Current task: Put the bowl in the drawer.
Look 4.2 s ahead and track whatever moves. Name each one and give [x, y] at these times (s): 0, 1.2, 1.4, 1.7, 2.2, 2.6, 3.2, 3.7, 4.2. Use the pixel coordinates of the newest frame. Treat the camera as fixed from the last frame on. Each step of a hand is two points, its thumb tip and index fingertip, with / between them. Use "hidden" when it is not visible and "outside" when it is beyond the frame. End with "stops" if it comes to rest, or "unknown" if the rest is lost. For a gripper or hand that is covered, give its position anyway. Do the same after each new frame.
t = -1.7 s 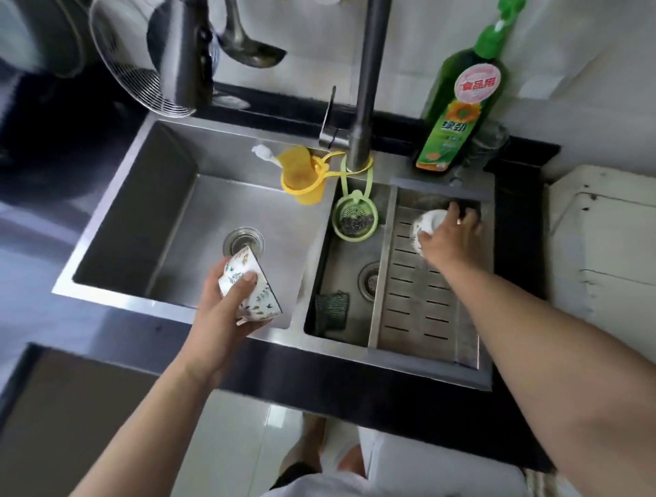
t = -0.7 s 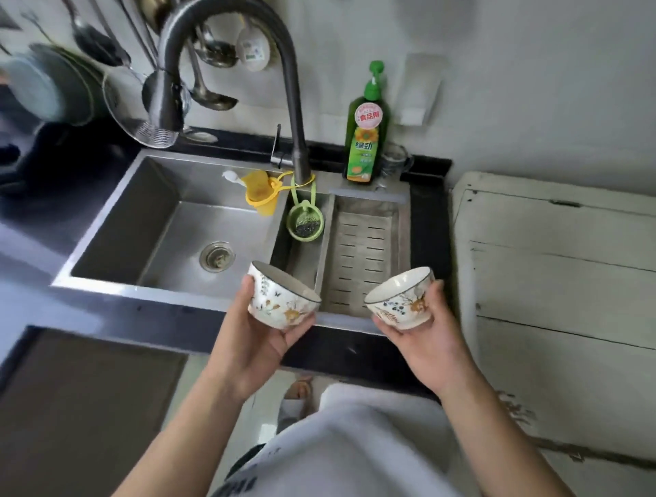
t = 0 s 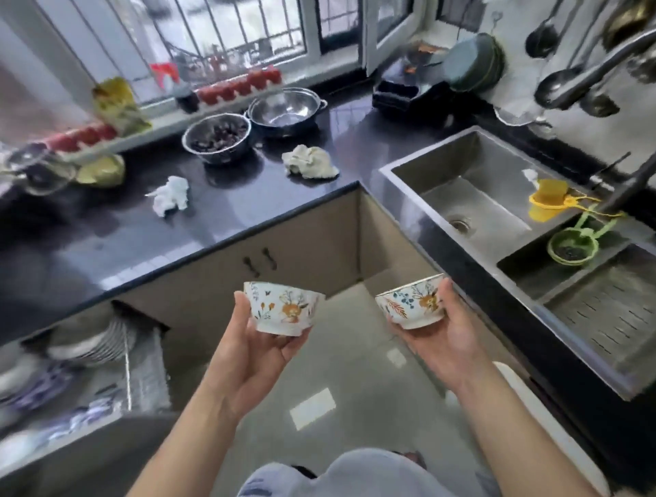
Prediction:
white floral bowl: [412, 302] [36, 396] [17, 399] [47, 404] [86, 415] [101, 418] [87, 413] [68, 406] [47, 398]
white floral bowl: [283, 308] outside outside outside outside outside outside [0, 417] outside
left hand: [258, 285]/[295, 286] outside outside outside outside outside outside outside/[10, 400] outside/[24, 402]
right hand: [450, 281]/[417, 283] outside/[46, 389] outside/[40, 368] [12, 428]/[59, 372] [72, 433]/[84, 389] [88, 435]/[98, 395] [69, 433]/[85, 382] outside/[46, 394] outside/[47, 409]

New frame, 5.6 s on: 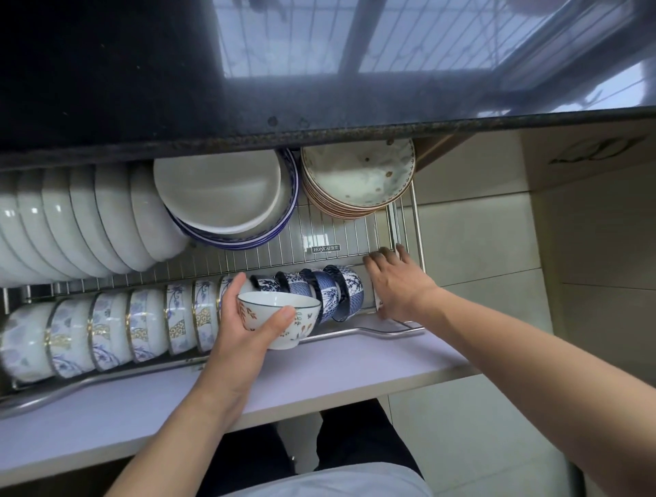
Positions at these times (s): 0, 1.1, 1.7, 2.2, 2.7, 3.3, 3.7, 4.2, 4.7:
white floral bowl: [378, 290] hidden [397, 276] [397, 276] [387, 288] [397, 280] stops
white floral bowl: [279, 318] [417, 283] [341, 292] [347, 296] [351, 292] [351, 295] [341, 301] [442, 269] [447, 268]
blue patterned bowl: [348, 291] [348, 291] [348, 291] [348, 291] [348, 291] [339, 297] [333, 298] [358, 294] [375, 289]
left hand: [292, 311]/[248, 263] [382, 329]/[363, 259] [323, 310]/[325, 264] [309, 324]/[301, 277] [331, 312]/[329, 262] [328, 314]/[328, 264] [327, 317]/[330, 269] [345, 323]/[340, 264] [360, 326]/[340, 256]
right hand: [382, 310]/[370, 256] [406, 318]/[427, 250] [351, 300]/[332, 254] [339, 319]/[334, 253] [374, 305]/[377, 240] [355, 317]/[343, 258] [344, 325]/[333, 266] [425, 280]/[451, 229] [436, 284]/[465, 228]

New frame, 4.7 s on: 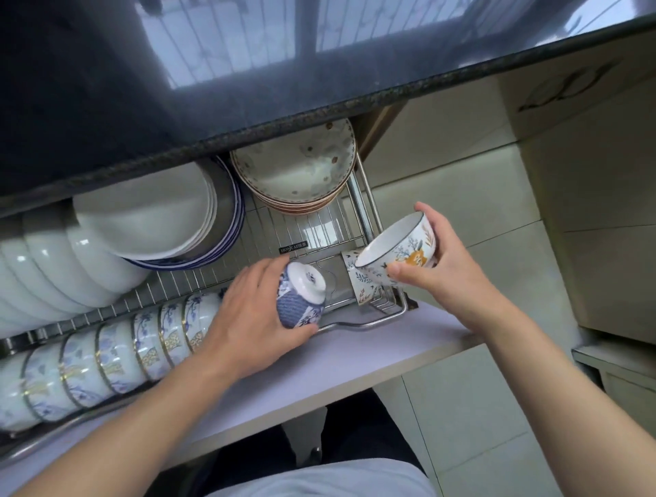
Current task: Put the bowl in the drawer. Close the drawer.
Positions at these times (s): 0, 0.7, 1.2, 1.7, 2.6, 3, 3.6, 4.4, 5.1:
white floral bowl: [398, 251] [315, 294] [341, 290] [340, 287] [337, 282] stops
blue patterned bowl: [299, 295] [188, 350] [190, 354] [204, 352] [343, 263] [296, 295] [308, 291] [322, 292] [322, 292]
left hand: [319, 326]/[290, 258] [226, 369]/[171, 308] [227, 374]/[175, 311] [244, 381]/[193, 296] [303, 311]/[293, 270] [279, 323]/[272, 278] [283, 320]/[276, 274] [197, 376]/[204, 353] outside/[174, 484]
right hand: [385, 271]/[412, 204] [321, 309]/[299, 270] [345, 300]/[316, 264] [285, 341]/[256, 253] [332, 302]/[338, 219] [309, 328]/[277, 267] [316, 318]/[301, 257] [339, 319]/[351, 290] [455, 409]/[446, 399]

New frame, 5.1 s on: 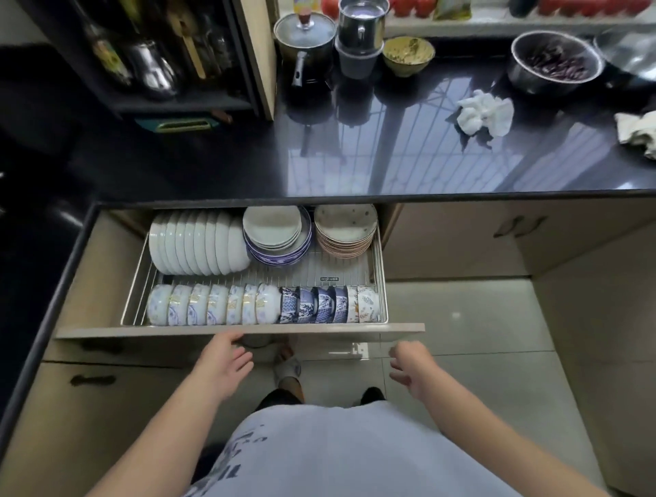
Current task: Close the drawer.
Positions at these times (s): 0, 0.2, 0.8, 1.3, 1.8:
drawer with wire dish rack: [256, 280] [256, 279] [258, 246] [253, 237] [232, 240]
left hand: [242, 337]/[237, 339] [244, 333]/[239, 332] [252, 285]/[240, 276] [246, 222]/[251, 223] [253, 188]/[262, 183]
right hand: [394, 355]/[391, 350] [382, 339]/[379, 333] [369, 292]/[366, 285] [340, 232]/[342, 231] [338, 211]/[344, 204]

